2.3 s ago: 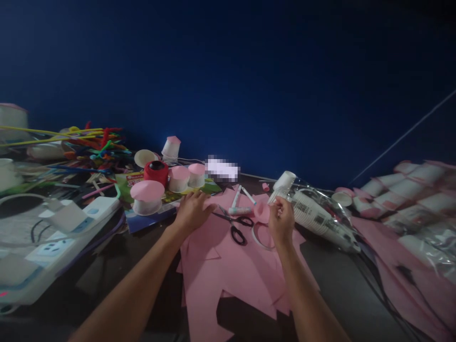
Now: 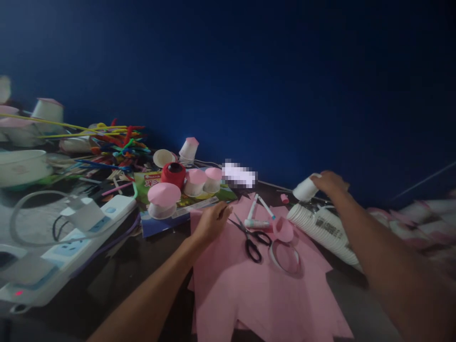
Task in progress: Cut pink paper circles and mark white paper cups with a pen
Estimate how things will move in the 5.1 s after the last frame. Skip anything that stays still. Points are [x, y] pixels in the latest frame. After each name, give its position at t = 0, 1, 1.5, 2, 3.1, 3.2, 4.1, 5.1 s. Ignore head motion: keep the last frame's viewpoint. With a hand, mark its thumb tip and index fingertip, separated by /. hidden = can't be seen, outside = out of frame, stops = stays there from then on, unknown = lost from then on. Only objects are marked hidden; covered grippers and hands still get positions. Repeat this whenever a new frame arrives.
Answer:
white paper cup: hidden [259, 206] [226, 193] [222, 190] [233, 201] [233, 200] [224, 198] [223, 197]
white paper cup: [306, 189] [234, 200] [243, 188] [250, 179] [303, 190] stops
black-handled scissors: [250, 238] [250, 238] [250, 238] [250, 238] [250, 238] [251, 236] hidden [251, 251]
left hand: [231, 208]/[225, 219] [235, 208]/[237, 203] [230, 200]/[224, 183] [226, 199]/[221, 185] [237, 212]/[232, 189] [235, 214]/[233, 191] [219, 194]/[226, 189] [217, 190]/[224, 186]
right hand: [314, 173]/[322, 173] [272, 200]/[272, 191] [258, 178]/[257, 184] [251, 178]/[256, 172] [274, 236]/[265, 233] [259, 243]/[253, 236] unknown

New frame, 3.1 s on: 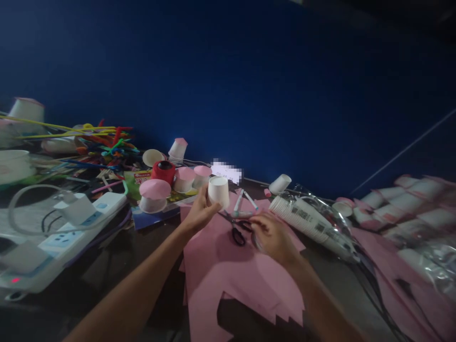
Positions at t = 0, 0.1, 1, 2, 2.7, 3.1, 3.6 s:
white paper cup: [219, 193] [219, 193] [211, 191] [210, 190] [220, 203] [221, 206] [221, 209]
white pen with pink tip: [238, 202] [238, 202] [238, 202] [238, 202] [238, 199] [250, 188] [255, 216]
left hand: [222, 202]/[218, 183] [221, 204]/[219, 185] [206, 187]/[212, 183] [205, 184]/[211, 181] [220, 202]/[223, 193] [219, 202]/[226, 197] [215, 199]/[234, 201]
right hand: [254, 221]/[247, 220] [243, 229]/[238, 225] unknown

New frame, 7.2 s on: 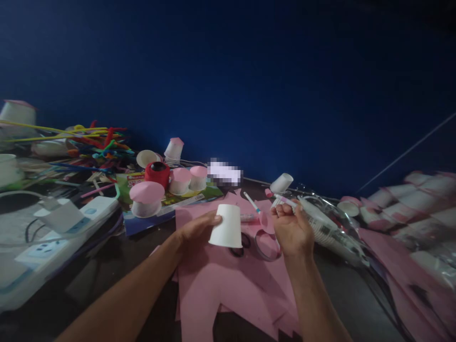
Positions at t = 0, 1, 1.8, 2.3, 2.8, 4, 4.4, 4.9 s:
white paper cup: [227, 226] [233, 220] stops
white pen with pink tip: [285, 200] [278, 234] [262, 239] [263, 238] [262, 240] [263, 239] [266, 236] [270, 233]
left hand: [221, 217]/[234, 215] [241, 227]/[237, 211] [244, 231]/[236, 210] stops
right hand: [296, 203]/[290, 203] [261, 220]/[255, 218] [248, 228]/[245, 220] [249, 227]/[244, 220] [246, 229]/[242, 222] [249, 227]/[245, 221] [252, 224]/[248, 219] [255, 220]/[251, 218]

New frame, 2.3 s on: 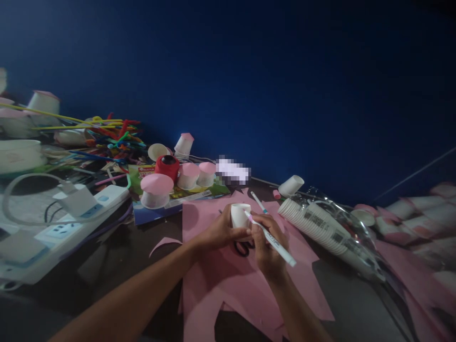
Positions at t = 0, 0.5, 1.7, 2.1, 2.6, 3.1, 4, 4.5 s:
white pen with pink tip: [271, 239] [270, 241] [272, 240] [275, 237] [279, 235] [280, 232] [273, 238] [274, 237]
right hand: [257, 226]/[253, 219] [254, 228]/[251, 221] [258, 226]/[253, 220] [261, 223]/[256, 218] [264, 220]/[260, 217] [266, 218]/[262, 217] [258, 226]/[253, 221] [260, 225]/[254, 222]

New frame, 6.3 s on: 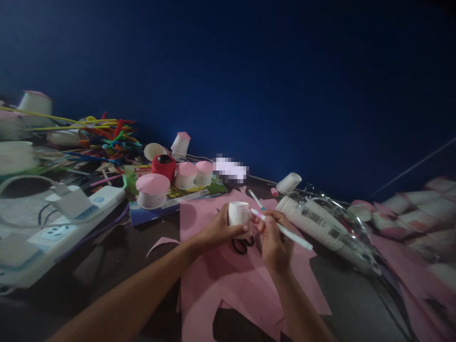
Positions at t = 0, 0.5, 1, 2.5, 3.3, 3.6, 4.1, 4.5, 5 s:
left hand: [249, 227]/[242, 209] [243, 218]/[242, 204] [246, 220]/[241, 206] [246, 228]/[244, 206] [245, 229]/[244, 206] [244, 230]/[246, 206] [242, 229]/[244, 206] stops

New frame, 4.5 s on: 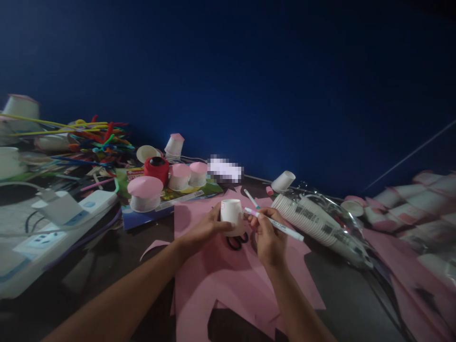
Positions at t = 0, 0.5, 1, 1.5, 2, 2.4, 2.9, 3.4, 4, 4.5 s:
white paper cup: [232, 215] [232, 215] [232, 215] [232, 215] [232, 208] [226, 206] [231, 210] stops
white pen with pink tip: [271, 227] [270, 228] [272, 226] [274, 226] [268, 231] [263, 237] [264, 233] [263, 232] [266, 230] [269, 225]
left hand: [234, 226]/[237, 205] [234, 227]/[236, 204] [234, 228]/[237, 204] [232, 227]/[236, 204] [231, 217]/[236, 198] [238, 219]/[235, 202] [239, 221]/[236, 202] stops

